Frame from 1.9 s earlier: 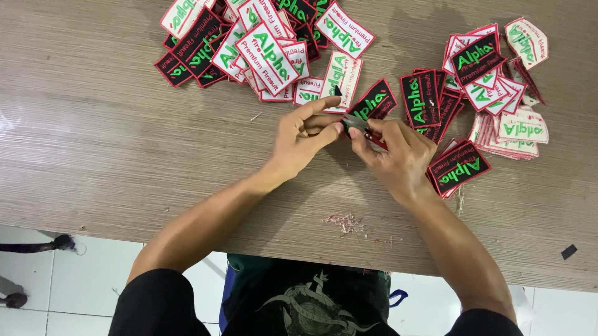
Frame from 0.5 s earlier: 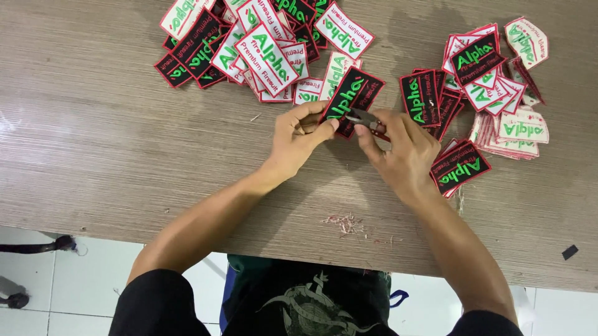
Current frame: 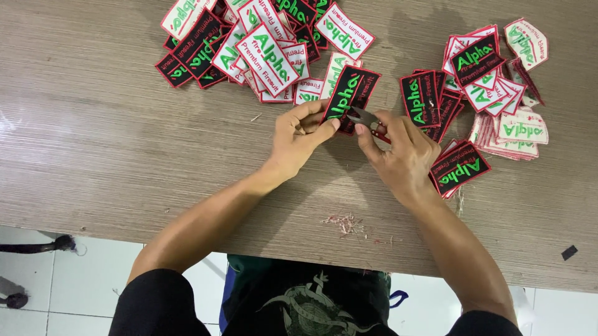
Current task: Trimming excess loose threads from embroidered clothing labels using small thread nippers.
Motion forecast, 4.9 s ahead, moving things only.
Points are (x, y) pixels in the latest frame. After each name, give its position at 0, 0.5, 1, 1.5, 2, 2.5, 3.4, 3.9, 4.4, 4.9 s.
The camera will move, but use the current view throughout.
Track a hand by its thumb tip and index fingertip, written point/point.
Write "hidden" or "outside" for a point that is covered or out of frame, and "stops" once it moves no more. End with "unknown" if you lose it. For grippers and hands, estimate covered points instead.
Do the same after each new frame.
black Alpha label with red border: (350, 100) (348, 101) (348, 102) (348, 101) (351, 104) (351, 108) (350, 111) (357, 124) (354, 115) (354, 115)
left hand: (339, 121)/(334, 103) (339, 121)/(333, 97) (339, 124)/(333, 92) (339, 124)/(332, 94) (340, 126)/(336, 107) (341, 128)/(341, 117) (338, 126)/(342, 125) (344, 137)/(350, 141) (343, 133)/(348, 131) (343, 132)/(349, 130)
right hand: (361, 123)/(376, 118) (360, 124)/(377, 118) (357, 126)/(371, 124) (359, 127)/(371, 126) (362, 124)/(381, 121) (359, 127)/(378, 123) (358, 128)/(377, 124) (367, 129)/(381, 123) (360, 131)/(379, 125) (364, 132)/(379, 130)

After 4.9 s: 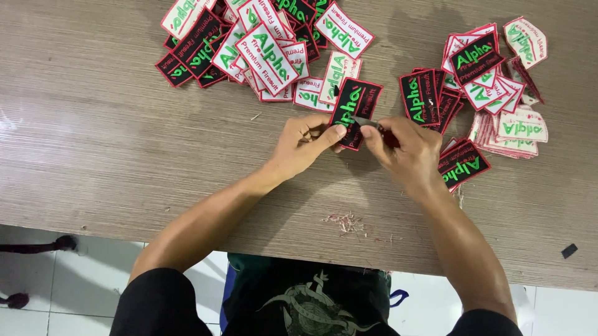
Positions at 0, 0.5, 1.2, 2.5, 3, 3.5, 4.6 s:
red-handled thread nippers: (377, 128) (374, 138) (377, 138) (372, 129) (367, 131) (400, 124) (415, 116)
black Alpha label with red border: (353, 113) (358, 126) (359, 126) (347, 108) (346, 109) (354, 116) (354, 125)
left hand: (342, 130)/(348, 129) (342, 135)/(344, 143) (339, 136)/(338, 149) (336, 126)/(342, 130) (337, 125)/(340, 134) (343, 132)/(347, 139) (344, 126)/(342, 108)
right hand: (363, 130)/(378, 128) (361, 139)/(377, 133) (362, 138)/(377, 135) (357, 129)/(372, 132) (357, 131)/(372, 134) (371, 121)/(387, 125) (365, 121)/(406, 114)

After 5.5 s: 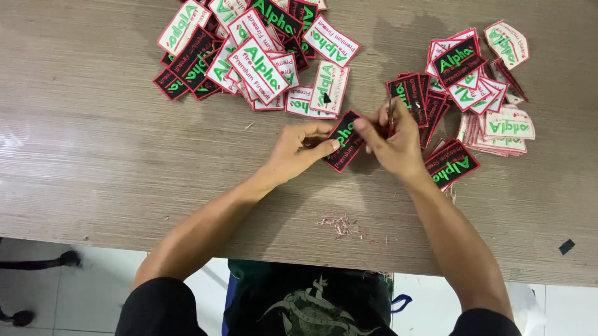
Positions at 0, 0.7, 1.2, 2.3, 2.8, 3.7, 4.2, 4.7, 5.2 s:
red-handled thread nippers: (391, 118) (361, 129) (365, 132) (401, 113) (421, 93) (373, 115) (373, 127) (372, 118) (360, 136)
black Alpha label with red border: (345, 141) (340, 125) (341, 121) (310, 85) (332, 72) stops
black Alpha label with red border: (407, 98) (407, 98) (407, 98) (407, 98) (406, 106) (339, 131) (344, 148) (339, 143) (329, 142)
left hand: (341, 144)/(338, 129) (324, 123)/(323, 111) (324, 124)/(323, 109) (277, 99)/(298, 97) (321, 138)/(335, 128) (339, 145)/(341, 134) (342, 148)/(338, 136) (325, 128)/(327, 112) (330, 136)/(332, 126)
right hand: (359, 120)/(384, 121) (352, 134)/(370, 124) (351, 133)/(357, 138) (386, 102)/(375, 118) (402, 99)/(428, 92) (358, 118)/(361, 118) (347, 130)/(352, 125) (359, 119)/(359, 134) (345, 138)/(367, 127)

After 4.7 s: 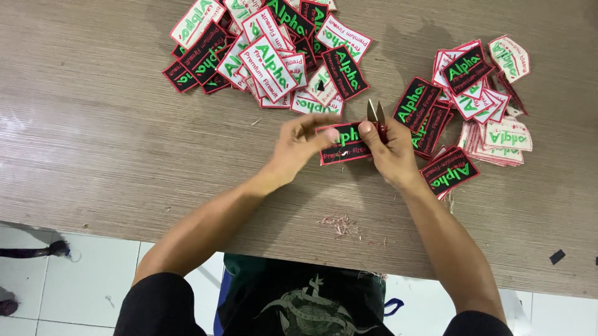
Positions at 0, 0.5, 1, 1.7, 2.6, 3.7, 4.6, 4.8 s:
red-handled thread nippers: (378, 121) (367, 138) (371, 137) (377, 143) (367, 132) (358, 134) (377, 130) (380, 128)
black Alpha label with red border: (347, 143) (337, 142) (338, 150) (342, 143) (340, 140) (334, 145) (356, 143) (357, 142)
left hand: (334, 128)/(336, 113) (338, 137)/(340, 127) (340, 143)/(343, 142) (302, 101)/(308, 96) (329, 127)/(330, 125) (327, 132)/(325, 138) (295, 100)/(304, 88) (337, 135)/(335, 113)
right hand: (366, 121)/(365, 136) (353, 139)/(375, 129) (360, 139)/(377, 130) (360, 137)/(360, 146) (360, 131)/(372, 127) (349, 133)/(366, 130) (362, 127)/(364, 134) (364, 123)/(366, 135)

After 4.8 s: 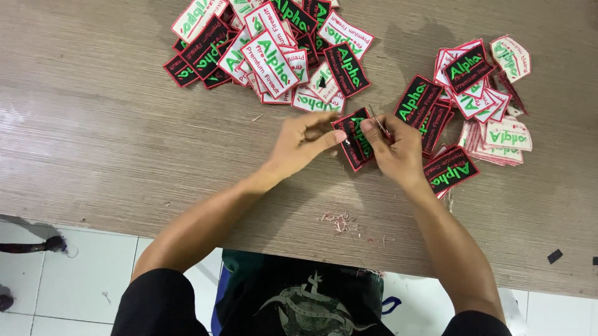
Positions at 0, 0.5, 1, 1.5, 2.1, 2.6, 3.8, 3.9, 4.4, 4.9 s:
red-handled thread nippers: (381, 126) (378, 128) (379, 131) (371, 141) (372, 140) (371, 141) (389, 126) (396, 117) (377, 135) (376, 140)
black Alpha label with red border: (359, 139) (355, 138) (336, 143) (336, 159) (337, 160) (337, 162) (345, 144) (342, 141) (335, 140) (342, 143)
left hand: (338, 131)/(337, 110) (337, 126)/(339, 116) (332, 125)/(334, 121) (341, 137)/(343, 138) (343, 139)/(345, 137) (343, 141)/(346, 141) (348, 146)/(345, 130) (344, 141)/(339, 127) (332, 121)/(329, 115) (334, 124)/(335, 119)
right hand: (366, 121)/(367, 132) (363, 120)/(366, 135) (369, 124)/(365, 129) (356, 135)/(358, 140) (357, 133)/(359, 143) (357, 136)/(359, 145) (369, 119)/(365, 131) (379, 114)/(366, 126) (360, 132)/(358, 138) (358, 129)/(356, 138)

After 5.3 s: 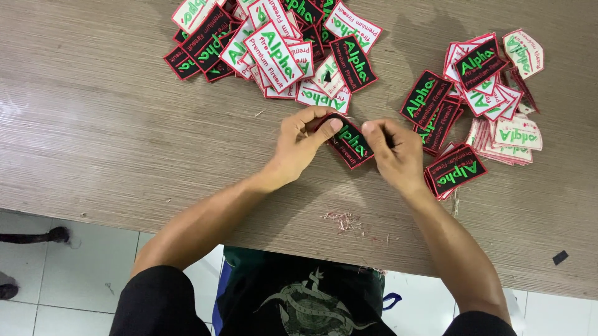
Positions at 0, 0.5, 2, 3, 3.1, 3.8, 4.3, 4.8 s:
red-handled thread nippers: (387, 138) (390, 139) (390, 139) (392, 116) (393, 116) (388, 127) (398, 111) (400, 122)
black Alpha label with red border: (349, 141) (348, 144) (350, 146) (350, 146) (349, 141) (340, 116) (338, 113) (323, 111)
right hand: (368, 122)/(363, 136) (368, 126)/(365, 138) (367, 123)/(363, 137) (392, 117)/(375, 132) (389, 121)/(372, 132) (364, 131)/(369, 120) (376, 115)/(372, 119) (386, 106)/(379, 105)

